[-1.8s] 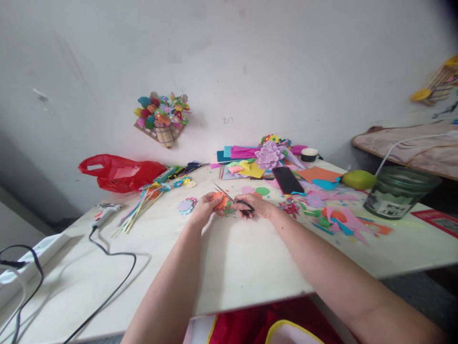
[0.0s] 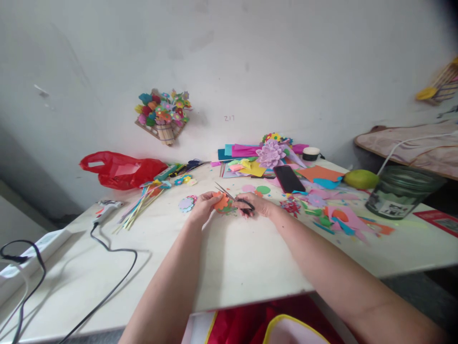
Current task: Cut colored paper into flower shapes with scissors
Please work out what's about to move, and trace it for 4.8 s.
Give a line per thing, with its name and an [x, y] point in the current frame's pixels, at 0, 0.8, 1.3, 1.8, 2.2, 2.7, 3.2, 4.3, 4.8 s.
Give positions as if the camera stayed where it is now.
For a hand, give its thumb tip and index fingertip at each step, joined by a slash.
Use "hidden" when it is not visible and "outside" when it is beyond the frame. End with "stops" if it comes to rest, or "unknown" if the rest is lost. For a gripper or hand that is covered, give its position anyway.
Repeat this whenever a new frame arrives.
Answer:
black-handled scissors: [233, 198] [232, 198] [232, 198] [233, 198] [237, 190] [238, 186] [236, 190] [239, 187] [234, 192]
left hand: [224, 196]/[223, 198] [223, 196]/[223, 198] [222, 196]/[222, 196] [223, 195]/[221, 198] [227, 198]/[225, 200] [234, 203]/[228, 202] [230, 200]/[227, 200] [230, 199]/[228, 200] [224, 192]/[222, 194]
right hand: [232, 205]/[238, 209] [232, 204]/[239, 209] [235, 204]/[243, 209] [233, 206]/[238, 209] [232, 200]/[234, 197] [235, 199]/[235, 191] [232, 203]/[232, 195] [232, 199]/[235, 192] [229, 198]/[233, 201]

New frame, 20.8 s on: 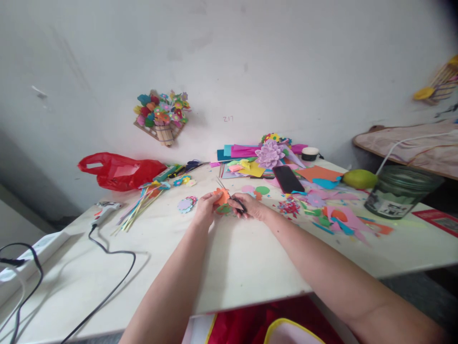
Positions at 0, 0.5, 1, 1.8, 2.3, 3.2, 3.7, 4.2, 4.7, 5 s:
left hand: [223, 193]/[220, 196] [223, 193]/[220, 196] [222, 192]/[219, 195] [222, 194]/[219, 196] [224, 198]/[222, 199] [224, 198]/[224, 197] [223, 198]/[224, 195] [223, 198]/[223, 196] [225, 200]/[224, 199] [227, 201]/[227, 201]
right hand: [225, 202]/[231, 207] [226, 202]/[230, 206] [226, 203]/[232, 206] [230, 203]/[235, 206] [233, 208]/[238, 208] [236, 208]/[238, 209] [236, 208]/[238, 209] [236, 203]/[241, 207] [235, 203]/[239, 205] [233, 206]/[236, 206]

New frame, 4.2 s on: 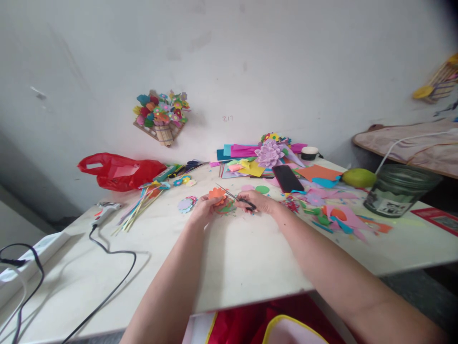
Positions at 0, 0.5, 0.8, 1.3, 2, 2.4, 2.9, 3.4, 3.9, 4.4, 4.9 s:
right hand: [236, 202]/[241, 207] [234, 202]/[239, 205] [233, 205]/[236, 206] [231, 208]/[234, 207] [230, 205]/[236, 207] [230, 203]/[235, 207] [230, 203]/[235, 207] [229, 203]/[235, 207] [229, 200]/[234, 207] [226, 200]/[233, 206] [225, 200]/[230, 206]

